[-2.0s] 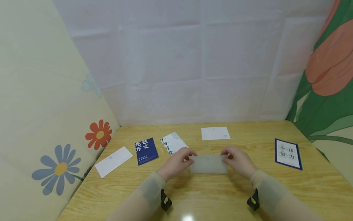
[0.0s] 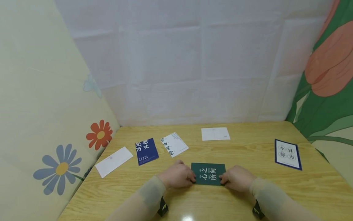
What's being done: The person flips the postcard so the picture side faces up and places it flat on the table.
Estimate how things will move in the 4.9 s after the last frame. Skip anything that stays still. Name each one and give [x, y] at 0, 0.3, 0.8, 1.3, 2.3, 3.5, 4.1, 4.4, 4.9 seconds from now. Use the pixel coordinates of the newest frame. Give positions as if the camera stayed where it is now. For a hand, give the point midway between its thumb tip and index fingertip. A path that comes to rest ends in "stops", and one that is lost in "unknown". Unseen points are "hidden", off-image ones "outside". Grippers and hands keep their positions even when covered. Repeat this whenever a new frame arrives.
green postcard with white back: [208, 174] [208, 174] [210, 174] [211, 177] [221, 169] [248, 150] [249, 144] stops
left hand: [183, 181] [183, 180] [185, 178] [189, 176] [191, 175] [152, 162] [126, 156] [112, 162] [112, 173]
right hand: [211, 184] [211, 184] [210, 188] [206, 195] [206, 188] [230, 163] [232, 157] [233, 157] unknown

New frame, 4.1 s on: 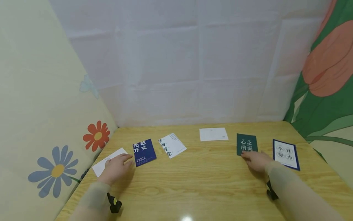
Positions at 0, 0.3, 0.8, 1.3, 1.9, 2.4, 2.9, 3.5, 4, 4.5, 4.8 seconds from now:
red postcard with white back: [111, 162] [111, 162] [110, 166] [117, 184] [142, 191] [179, 184] [196, 183] [203, 184] stops
left hand: [123, 157] [109, 163] [109, 175] [117, 187] [136, 203] [167, 200] [184, 199] [192, 196] [185, 180] [178, 176] [178, 177]

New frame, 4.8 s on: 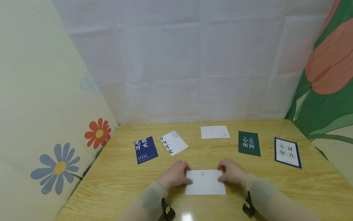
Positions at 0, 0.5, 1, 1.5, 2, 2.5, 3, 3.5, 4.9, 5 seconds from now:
red postcard with white back: [205, 182] [206, 183] [207, 183] [206, 181] [206, 175] [206, 169] [207, 165] [206, 165] [206, 171] [206, 171]
left hand: [180, 175] [180, 176] [182, 174] [182, 169] [181, 164] [181, 161] [181, 162] [182, 164] [181, 175] [181, 176]
right hand: [206, 173] [206, 174] [207, 173] [207, 169] [207, 164] [209, 160] [209, 161] [209, 165] [210, 177] [210, 178]

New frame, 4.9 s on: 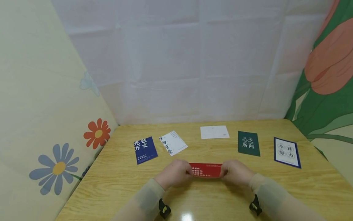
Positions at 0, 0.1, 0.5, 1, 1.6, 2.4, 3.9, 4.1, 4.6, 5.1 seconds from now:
red postcard with white back: [206, 171] [206, 171] [206, 172] [206, 174] [206, 174] [198, 170] [187, 165] stops
white postcard with small corner mark: [215, 132] [215, 132] [215, 132] [215, 132] [215, 132] [215, 132] [214, 133] [215, 132] [214, 136] [213, 140]
left hand: [181, 176] [181, 176] [182, 179] [183, 183] [183, 185] [189, 184] [177, 177] stops
right hand: [210, 177] [210, 178] [210, 181] [211, 183] [210, 184] [202, 177] [204, 143] [204, 142] [203, 145] [204, 150]

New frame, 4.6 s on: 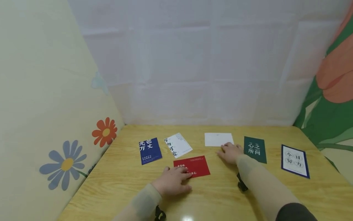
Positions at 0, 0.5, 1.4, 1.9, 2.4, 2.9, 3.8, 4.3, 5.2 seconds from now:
red postcard with white back: [191, 168] [191, 168] [190, 167] [185, 167] [180, 167] stops
white postcard with small corner mark: [219, 139] [218, 144] [222, 155] [224, 162] [223, 173] [222, 183] [219, 189] stops
left hand: [181, 180] [180, 179] [179, 178] [173, 179] [169, 179] [184, 176] [192, 181] stops
right hand: [208, 148] [209, 153] [214, 167] [216, 177] [217, 190] [214, 203] [214, 208] [219, 189] [220, 179]

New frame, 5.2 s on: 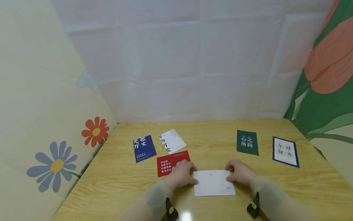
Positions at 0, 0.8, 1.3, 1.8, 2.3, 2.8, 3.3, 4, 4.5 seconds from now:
white postcard with small corner mark: [214, 183] [214, 183] [214, 183] [214, 182] [214, 182] [214, 182] [213, 182] [212, 177] [212, 170]
left hand: [186, 175] [186, 176] [187, 176] [186, 175] [189, 175] [188, 174] [188, 171] [186, 167] [185, 163]
right hand: [214, 173] [214, 173] [214, 174] [214, 174] [213, 174] [213, 173] [213, 170] [213, 165] [213, 161]

